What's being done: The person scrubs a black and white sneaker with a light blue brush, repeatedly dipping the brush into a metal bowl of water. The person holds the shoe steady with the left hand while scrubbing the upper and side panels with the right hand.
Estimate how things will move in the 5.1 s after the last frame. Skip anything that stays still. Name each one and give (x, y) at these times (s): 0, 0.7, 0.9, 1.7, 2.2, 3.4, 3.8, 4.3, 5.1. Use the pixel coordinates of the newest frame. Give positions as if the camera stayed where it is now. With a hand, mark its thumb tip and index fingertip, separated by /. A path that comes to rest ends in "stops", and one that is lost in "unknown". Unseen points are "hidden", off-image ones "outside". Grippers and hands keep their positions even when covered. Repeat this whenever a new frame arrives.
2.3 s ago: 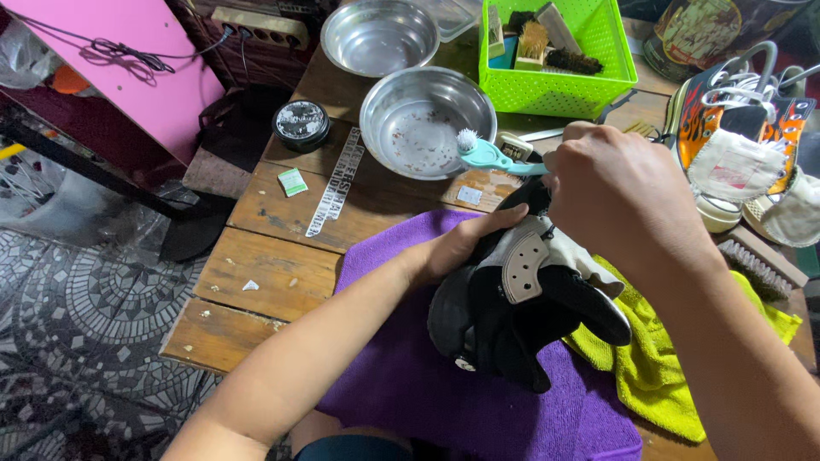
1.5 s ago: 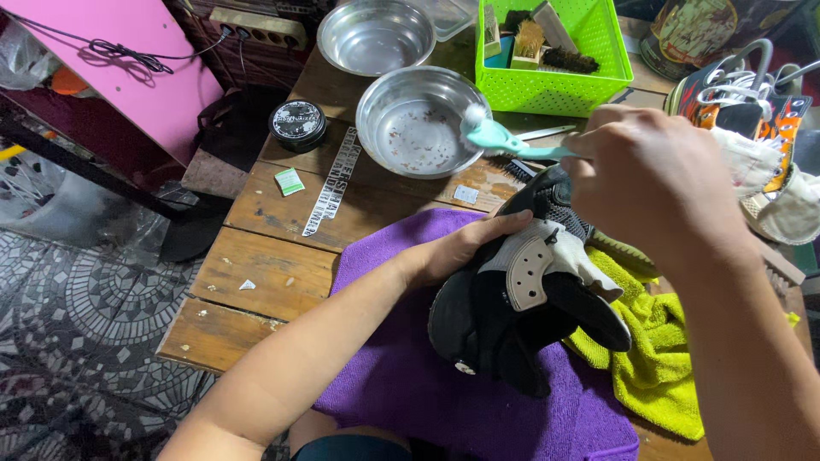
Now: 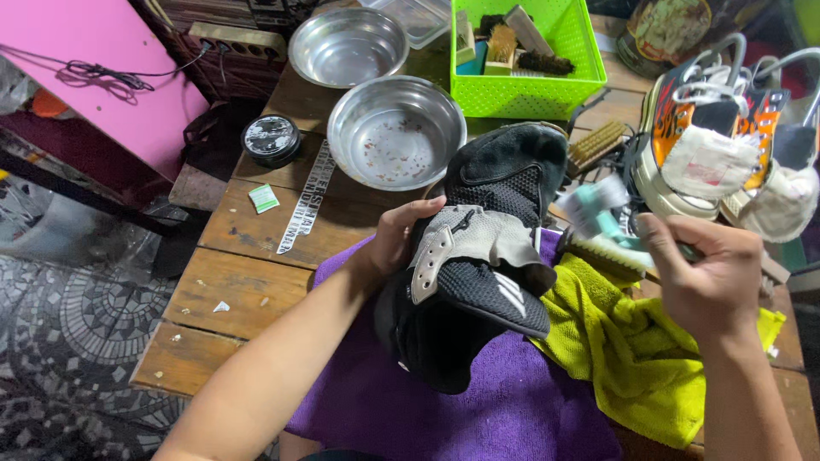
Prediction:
black and white sneaker: (471, 254) (476, 267) (475, 266) (479, 275) stops
light blue scrubbing brush: (656, 246) (611, 257) (576, 258) (618, 257) (620, 260) (569, 263) (579, 261) (583, 255) (582, 253)
left hand: (432, 210)/(447, 205) (448, 234)/(479, 249) (455, 233)/(490, 254) (454, 246)/(487, 261) (454, 244)/(486, 265) (450, 245)/(488, 265) (452, 244)/(484, 265) (450, 246)/(484, 262) (454, 244)/(490, 258)
right hand: (642, 219)/(664, 267) (617, 226)/(645, 270) (587, 227)/(608, 267) (625, 223)/(656, 270) (624, 230)/(660, 272) (574, 232)/(603, 279) (595, 229)/(611, 271) (593, 223)/(616, 270) (596, 221)/(620, 271)

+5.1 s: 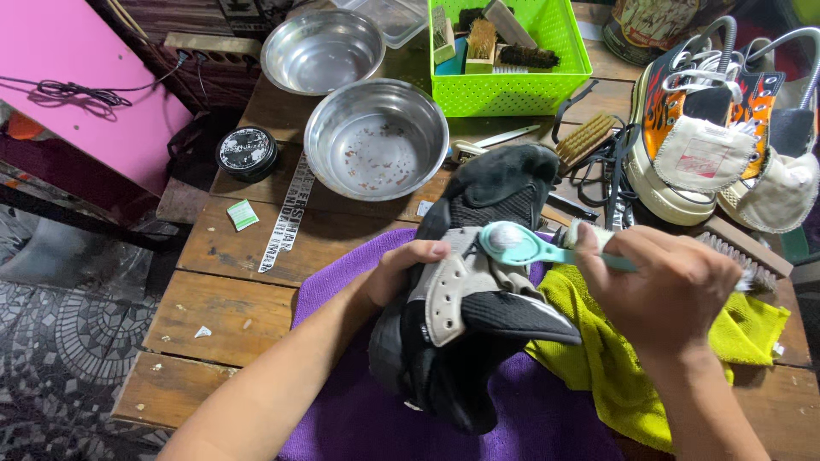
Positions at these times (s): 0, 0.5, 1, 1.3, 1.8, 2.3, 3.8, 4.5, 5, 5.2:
light blue scrubbing brush: (577, 256) (598, 245) (603, 263) (606, 259) (599, 263) (575, 269) (577, 272) (587, 268) (589, 269) (582, 270)
left hand: (441, 252)/(481, 265) (444, 253)/(482, 266) (449, 253)/(490, 269) (445, 254)/(480, 272) (450, 255)/(481, 276) (450, 256)/(486, 274) (449, 256)/(480, 277) (452, 250)/(486, 269) (469, 245)/(494, 211) (459, 250)/(504, 259)
right hand: (590, 222)/(617, 274) (610, 211)/(629, 250) (604, 232)/(627, 266) (607, 224)/(633, 259) (598, 232)/(621, 266) (574, 236)/(601, 274) (580, 237)/(605, 276) (580, 240)/(610, 281) (581, 238)/(613, 279) (572, 239)/(605, 280)

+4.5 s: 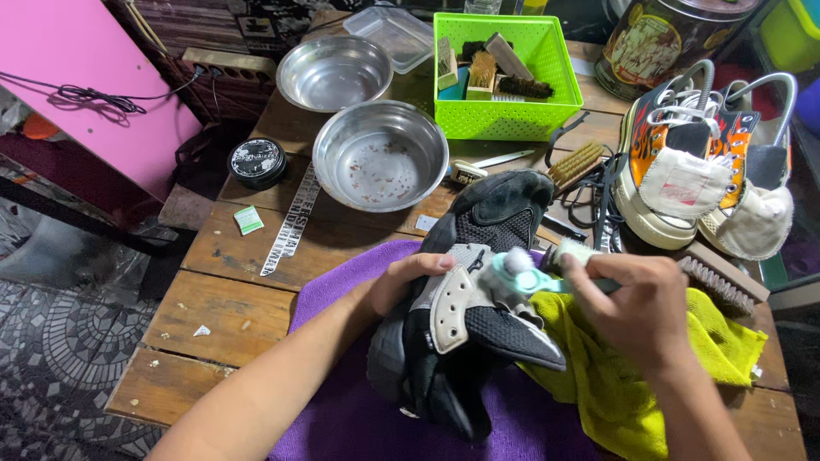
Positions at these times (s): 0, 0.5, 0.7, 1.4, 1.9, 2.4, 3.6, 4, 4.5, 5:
light blue scrubbing brush: (574, 286) (576, 286) (569, 286) (598, 288) (595, 291) (596, 294) (570, 282) (578, 274) (584, 261) (585, 265)
left hand: (447, 263)/(479, 283) (464, 256)/(488, 228) (454, 263)/(496, 274) (439, 260)/(478, 277) (441, 259)/(484, 275) (442, 258)/(483, 272) (440, 265)/(481, 275) stops
right hand: (567, 258)/(595, 299) (569, 256)/(598, 296) (560, 257)/(591, 298) (592, 263)/(614, 290) (595, 269)/(621, 303) (587, 274)/(639, 314) (562, 252)/(592, 288) (575, 241)/(607, 287) (586, 226)/(604, 266) (584, 234)/(605, 270)

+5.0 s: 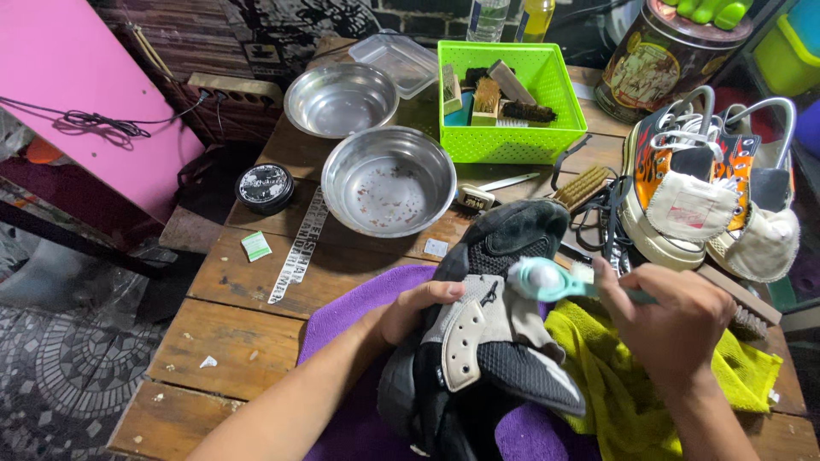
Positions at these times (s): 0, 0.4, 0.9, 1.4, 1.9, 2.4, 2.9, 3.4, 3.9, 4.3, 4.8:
light blue scrubbing brush: (602, 291) (610, 289) (604, 302) (590, 307) (607, 283) (609, 306) (581, 311) (596, 290) (620, 287) (639, 262) (649, 261)
left hand: (457, 291)/(497, 304) (458, 291)/(500, 304) (450, 288)/(489, 300) (452, 291)/(493, 303) (457, 289)/(496, 305) (457, 291)/(494, 307) (461, 293)/(477, 305) (456, 294)/(501, 301) (458, 293)/(496, 309) (458, 294)/(495, 311) (451, 291)/(490, 305)
right hand: (600, 259)/(623, 296) (604, 261)/(623, 295) (594, 272)/(615, 310) (585, 276)/(615, 317) (612, 250)/(632, 294) (606, 273)/(624, 320) (573, 276)/(585, 306) (592, 257)/(612, 298) (620, 252)/(640, 295) (641, 235)/(655, 276) (650, 235)/(674, 280)

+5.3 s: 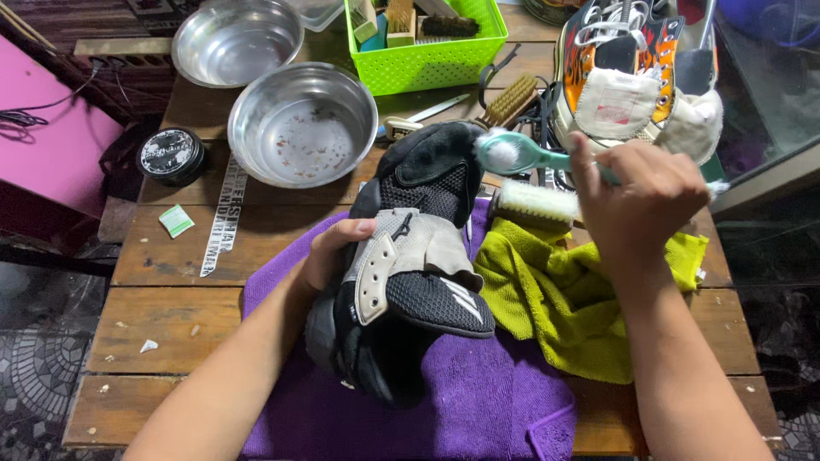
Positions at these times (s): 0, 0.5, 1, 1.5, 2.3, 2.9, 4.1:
light blue scrubbing brush: (577, 163) (598, 169) (536, 230) (496, 239) (497, 233) (484, 239) (546, 215)
left hand: (369, 228)/(414, 234) (370, 232)/(415, 240) (374, 235)/(417, 246) (369, 232)/(405, 249) (372, 229)/(414, 239) (377, 233)/(419, 245) (365, 228)/(401, 235)
right hand: (577, 134)/(599, 183) (614, 131)/(618, 181) (526, 201)/(558, 229) (484, 204)/(538, 251) (491, 201)/(524, 234) (470, 212)/(509, 252) (523, 195)/(558, 226)

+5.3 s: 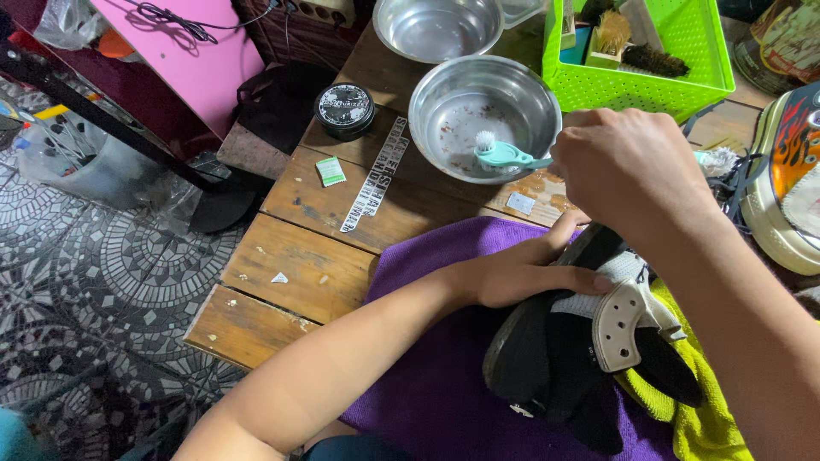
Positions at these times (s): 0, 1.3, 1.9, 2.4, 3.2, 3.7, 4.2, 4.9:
black and white sneaker: (587, 336) (595, 325) (586, 326) (550, 263) (578, 321) (606, 319) (602, 320) (587, 330)
light blue scrubbing brush: (557, 161) (630, 192) (655, 207) (777, 291) (779, 356) (756, 342) (792, 351) (749, 348)
left hand: (604, 283)/(616, 229) (608, 283)/(611, 220) (589, 278)/(613, 224) (511, 196)/(546, 226) (597, 269)/(639, 237) (596, 328)/(649, 299) (587, 281)/(576, 278) (559, 274)/(568, 274)
right hand: (568, 166)/(586, 170) (633, 194)/(641, 195) (648, 210)/(640, 194) (741, 267)/(743, 296) (785, 322)/(771, 348) (769, 301)/(777, 359) outside (751, 303)/(771, 373)

